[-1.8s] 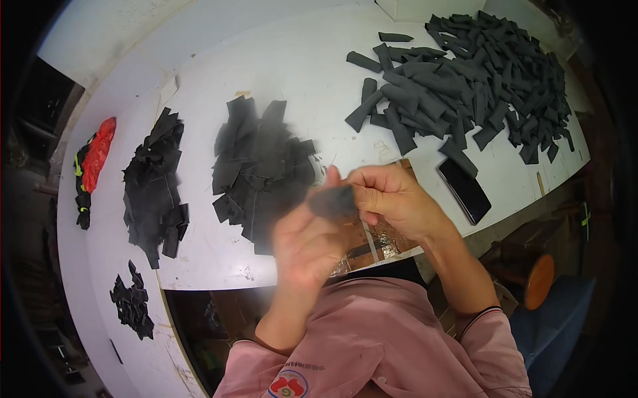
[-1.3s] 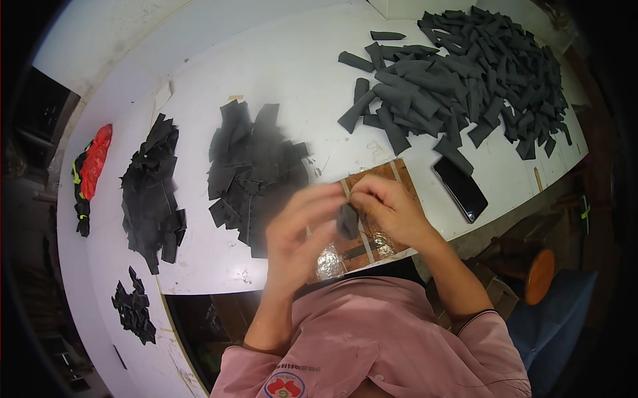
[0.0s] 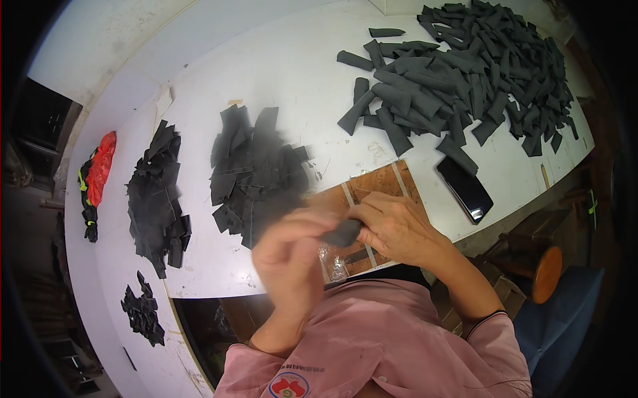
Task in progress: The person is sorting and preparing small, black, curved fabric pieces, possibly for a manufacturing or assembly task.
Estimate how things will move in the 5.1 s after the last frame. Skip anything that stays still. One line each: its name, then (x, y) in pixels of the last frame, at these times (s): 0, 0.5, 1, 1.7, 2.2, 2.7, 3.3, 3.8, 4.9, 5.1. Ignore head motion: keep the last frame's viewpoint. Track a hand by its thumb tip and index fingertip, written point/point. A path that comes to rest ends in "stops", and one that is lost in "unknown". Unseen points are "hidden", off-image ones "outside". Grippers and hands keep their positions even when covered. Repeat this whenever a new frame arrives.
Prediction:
black fabric piece: (342, 233) (336, 235) (428, 44) hidden hidden hidden hidden hidden hidden hidden
black fabric piece: hidden hidden (275, 241) (313, 259) (305, 268) (304, 274) (291, 253) (304, 256) (344, 223) (344, 224)
left hand: (321, 247)/(318, 228) (331, 249)/(328, 220) (283, 255)/(264, 240) (301, 283)/(290, 266) (277, 269)/(285, 270) (288, 273)/(288, 270) (285, 268)/(281, 254) (297, 270)/(288, 251) (320, 217)/(339, 198) (325, 229)/(337, 210)
right hand: (356, 231)/(362, 220) (358, 237)/(365, 226) (418, 104)/(399, 110) (307, 254)/(307, 253) (329, 265)/(315, 254) (319, 272)/(312, 256) (307, 265)/(311, 257) (311, 260)/(314, 264) (357, 205)/(362, 221) (353, 214)/(358, 224)

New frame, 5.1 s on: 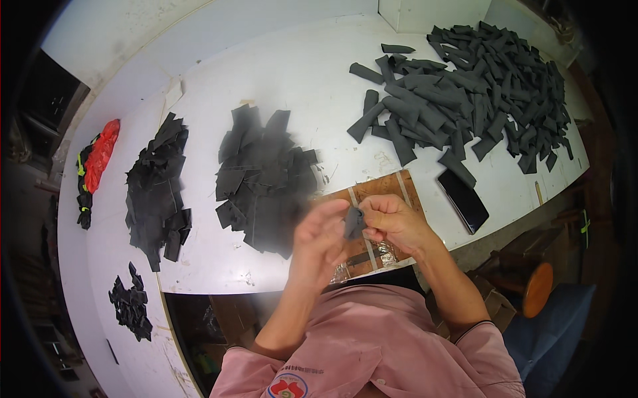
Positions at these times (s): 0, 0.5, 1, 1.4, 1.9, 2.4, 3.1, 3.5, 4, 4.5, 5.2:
black fabric piece: (353, 222) (330, 226) (367, 223) (341, 226) hidden hidden hidden hidden hidden hidden hidden
black fabric piece: hidden hidden hidden hidden hidden hidden (295, 262) (306, 282) (293, 266) (285, 251) (340, 276)
left hand: (336, 225)/(348, 207) (318, 237)/(314, 227) (367, 231)/(367, 218) (323, 221)/(329, 215) (259, 222)/(252, 218) (271, 219)/(264, 214) (264, 268)/(276, 258) (287, 266)/(287, 262) (293, 269)/(288, 267) (276, 262)/(269, 248) (335, 269)/(334, 254)
right hand: (361, 213)/(365, 223) (350, 245)/(365, 228) (364, 237)/(364, 231) (361, 242)/(369, 234) (404, 209)/(395, 210) (302, 261)/(310, 259) (296, 262)/(305, 258) (305, 279)/(317, 271) (297, 269)/(296, 257) (293, 273)/(294, 275) (353, 265)/(360, 261)

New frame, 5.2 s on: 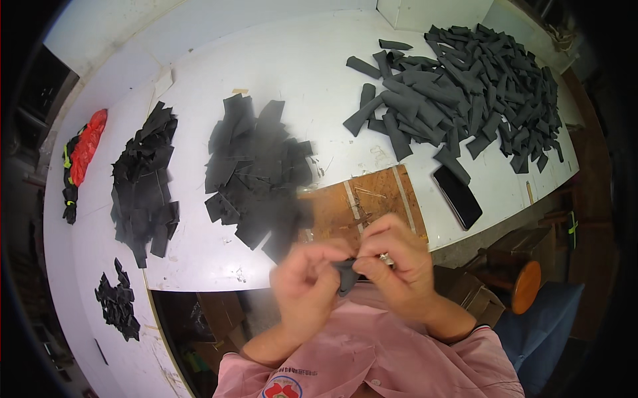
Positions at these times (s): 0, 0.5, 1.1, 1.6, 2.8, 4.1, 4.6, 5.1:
black fabric piece: (345, 274) (352, 227) (344, 218) (360, 229) hidden hidden hidden hidden
black fabric piece: hidden hidden hidden hidden (280, 245) (293, 239) stops
left hand: (338, 266)/(338, 250) (339, 219)/(350, 198) (344, 223)/(341, 209) (372, 235)/(371, 217) (274, 233)/(272, 230) (280, 271)/(280, 261) stops
right hand: (360, 262)/(367, 257) (361, 208)/(363, 218) (357, 237)/(371, 224) (363, 233)/(371, 226) (316, 256)/(323, 253) (303, 230)/(294, 230) (300, 232)/(292, 232) (298, 232)/(291, 235)

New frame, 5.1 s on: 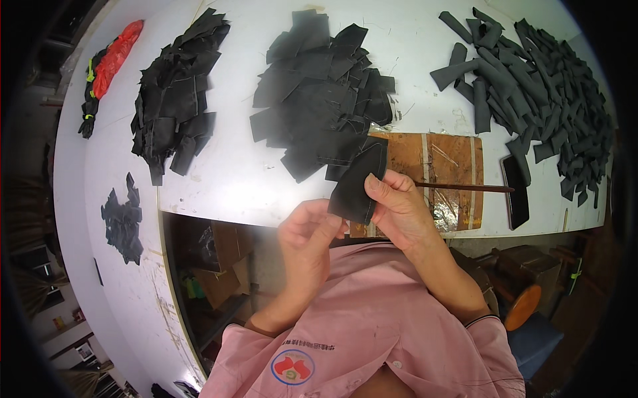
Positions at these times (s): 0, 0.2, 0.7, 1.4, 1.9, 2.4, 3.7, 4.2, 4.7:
black fabric piece: (359, 183) (360, 184) (341, 193) (351, 205) (421, 244) (442, 184) (465, 195) (460, 172) hidden
left hand: (335, 217)/(335, 205) (336, 212)/(335, 203) (340, 214)/(336, 212) (339, 210)/(335, 185) (409, 234)/(412, 218) (428, 164)/(451, 148) (480, 197)/(484, 183) (405, 149)/(406, 134) (352, 148)/(352, 143)
right hand: (371, 176)/(359, 177) (363, 191)/(357, 198) (353, 215)/(351, 205) (359, 205)/(362, 215) (434, 233)/(436, 231) (460, 169)/(455, 183) (444, 198)/(450, 192) (483, 173)/(472, 177) (397, 228)/(397, 218)

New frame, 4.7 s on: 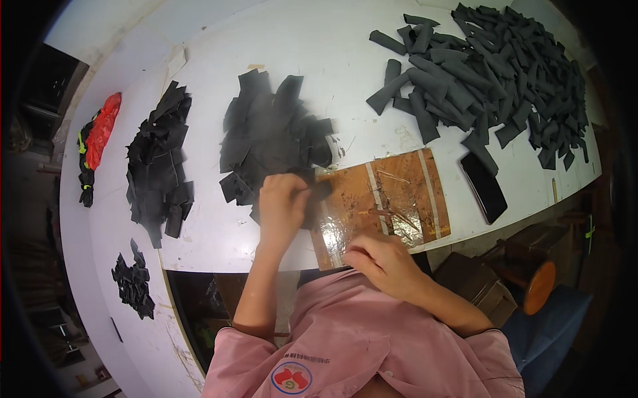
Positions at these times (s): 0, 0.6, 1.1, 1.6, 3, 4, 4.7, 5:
black fabric piece: (311, 193) (328, 209) (331, 208) (306, 216) (320, 257) (362, 214) (379, 224) (372, 218)
left hand: (303, 192)/(300, 188) (295, 202)/(299, 196) (305, 233)/(307, 224) (310, 236)/(308, 234) (313, 269)/(313, 241) (342, 199)/(368, 162) (370, 218)/(368, 182) (361, 210)/(366, 182)
right hand: (348, 255)/(351, 246) (320, 213)/(313, 198) (325, 209)/(321, 202) (316, 243)/(317, 226) (330, 258)/(336, 255) (382, 188)/(386, 206) (375, 202)/(380, 212) (374, 200)/(380, 212)

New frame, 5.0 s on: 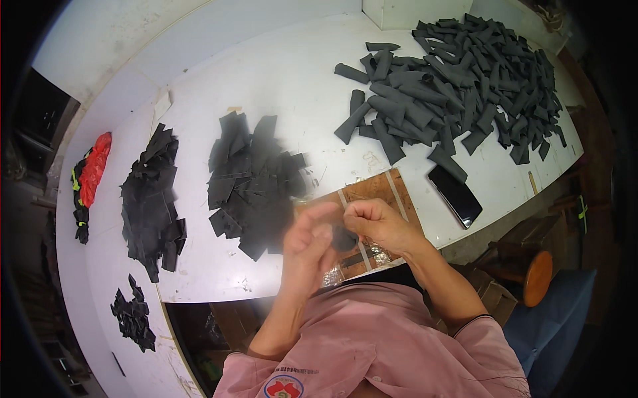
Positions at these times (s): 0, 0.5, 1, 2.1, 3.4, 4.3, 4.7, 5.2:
black fabric piece: (342, 238) (323, 231) (352, 224) hidden hidden hidden hidden hidden
black fabric piece: hidden hidden hidden hidden (289, 257) (269, 254) (261, 253) (270, 241)
left hand: (329, 232)/(333, 207) (320, 238)/(318, 227) (359, 236)/(357, 228) (324, 394)/outside (278, 268)/(276, 260) (272, 262)/(269, 263) (254, 246)/(257, 235) (269, 247)/(259, 240)
right hand: (343, 222)/(350, 232) (341, 244)/(351, 221) (353, 240)/(356, 232) (408, 200)/(391, 205) (287, 239)/(289, 235) (273, 268)/(279, 263) (287, 250)/(292, 248) (275, 258)/(277, 261)

